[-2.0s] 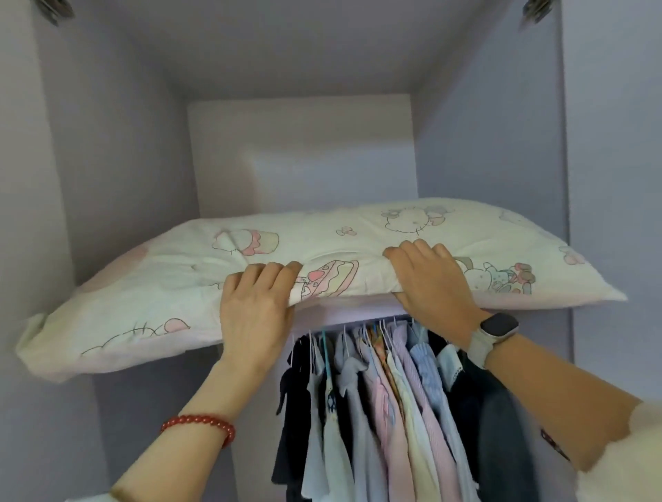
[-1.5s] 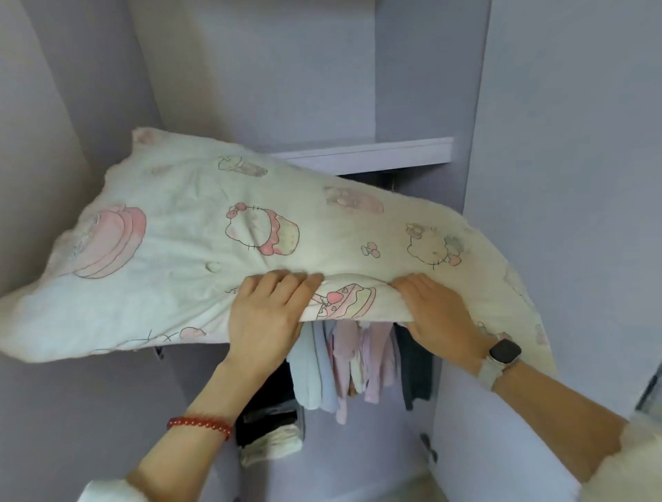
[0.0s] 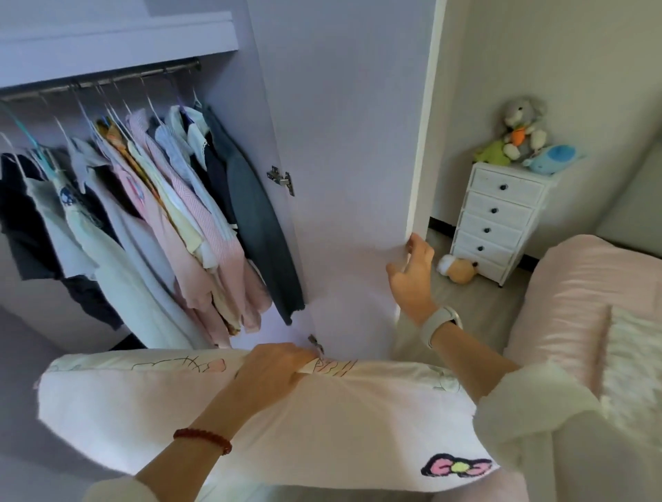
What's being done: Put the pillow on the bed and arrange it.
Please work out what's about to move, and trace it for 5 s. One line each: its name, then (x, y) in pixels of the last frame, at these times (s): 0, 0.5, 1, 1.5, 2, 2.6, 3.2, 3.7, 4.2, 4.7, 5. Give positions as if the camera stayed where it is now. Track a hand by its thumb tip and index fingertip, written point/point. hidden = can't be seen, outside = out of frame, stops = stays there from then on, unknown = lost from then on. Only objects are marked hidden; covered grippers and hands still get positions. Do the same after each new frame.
wardrobe door with black handle: (31, 476) (31, 476) (31, 476) outside outside outside outside (1, 281) (30, 341) stops
plain wardrobe door: (346, 176) (228, 209) (229, 223) stops
Hello Kitty pillow: (290, 419) (231, 488) (236, 497) outside outside (280, 454) (263, 361) (259, 371) (177, 454) outside hidden
left hand: (307, 369)/(314, 380) (257, 430)/(269, 419) (226, 443)/(232, 438) outside outside (163, 360)/(159, 374) (161, 288)/(155, 300) (176, 304)/(158, 303) (166, 469)/(158, 456) outside unknown
right hand: (390, 263)/(405, 236) (224, 327)/(207, 301) (271, 430)/(264, 426) outside outside (265, 424)/(263, 428) (263, 354)/(265, 355) (256, 353)/(258, 354) (193, 431)/(191, 434) outside unknown

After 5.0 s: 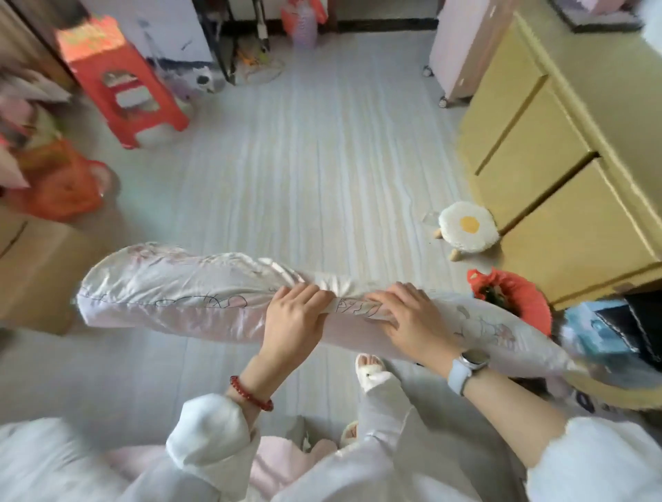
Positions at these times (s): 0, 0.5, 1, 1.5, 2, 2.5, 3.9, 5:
Hello Kitty pillow: (336, 321) (121, 265) outside outside outside outside hidden hidden
left hand: (320, 303)/(328, 301) (50, 259)/(60, 253) outside outside outside unknown
right hand: (379, 315)/(370, 293) (151, 213)/(130, 214) outside outside outside unknown

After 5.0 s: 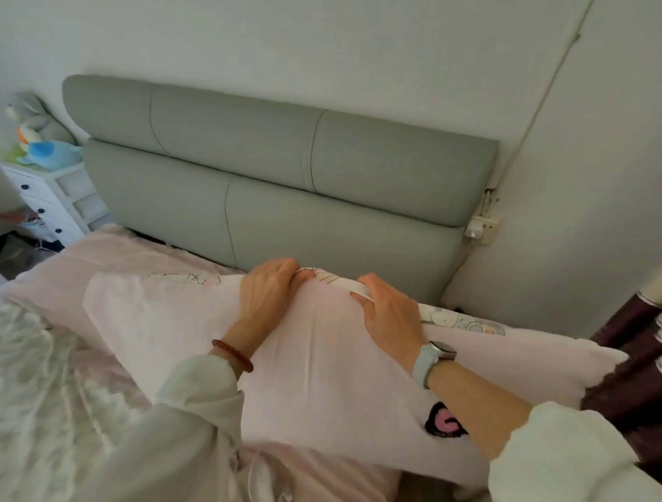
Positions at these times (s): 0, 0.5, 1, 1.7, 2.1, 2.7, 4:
Hello Kitty pillow: (326, 367) (277, 320) (277, 320) (278, 308) (261, 307) (275, 307) (272, 308)
left hand: (307, 267)/(289, 283) (247, 330)/(242, 318) (293, 394)/(259, 392) (261, 367)/(228, 384) (234, 364)/(200, 381) (248, 363)/(218, 371) (300, 357)/(270, 372)
right hand: (355, 285)/(360, 280) (313, 327)/(306, 320) (352, 360)/(351, 346) (313, 307)/(322, 305) (292, 295)/(300, 296) (309, 286)/(316, 290) (331, 304)/(331, 291)

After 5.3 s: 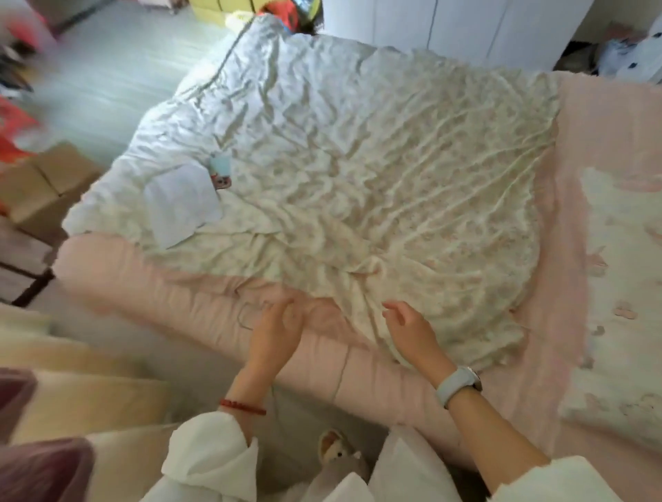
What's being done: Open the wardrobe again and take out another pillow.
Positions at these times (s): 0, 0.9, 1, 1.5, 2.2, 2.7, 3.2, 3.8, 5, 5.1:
left hand: (302, 312)/(293, 299) (6, 239)/(6, 238) outside outside outside (35, 21)/(42, 22) outside outside outside outside
right hand: (388, 311)/(381, 304) (72, 222)/(77, 224) (47, 203)/(52, 206) outside outside/(6, 99) (64, 30)/(72, 34) outside outside outside outside

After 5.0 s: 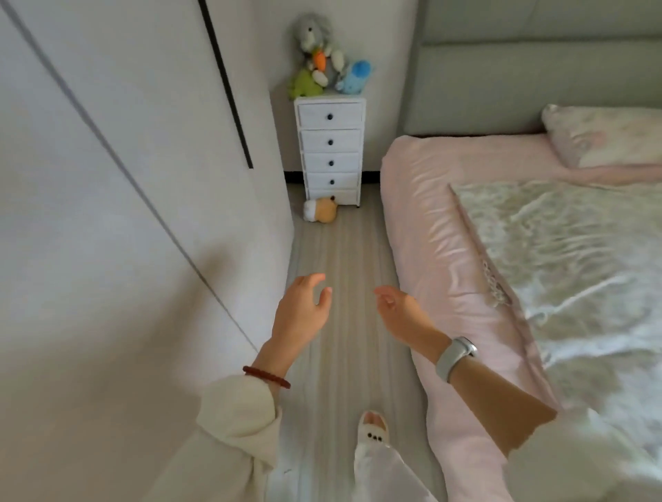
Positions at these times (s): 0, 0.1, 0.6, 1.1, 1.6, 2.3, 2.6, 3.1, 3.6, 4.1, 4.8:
wardrobe door with black handle: (165, 145) (165, 145) (165, 145) (165, 145) outside outside outside outside outside outside hidden
plain wardrobe door: (259, 124) (259, 124) (259, 124) (259, 124) (259, 124) (259, 124) (259, 124) (259, 124) (259, 124) outside outside
left hand: (327, 287)/(322, 275) (342, 250)/(338, 240) (301, 89)/(295, 84) outside outside outside outside outside outside outside outside
right hand: (379, 299)/(370, 291) (387, 261)/(378, 255) (347, 118)/(337, 121) outside outside outside outside outside outside outside outside

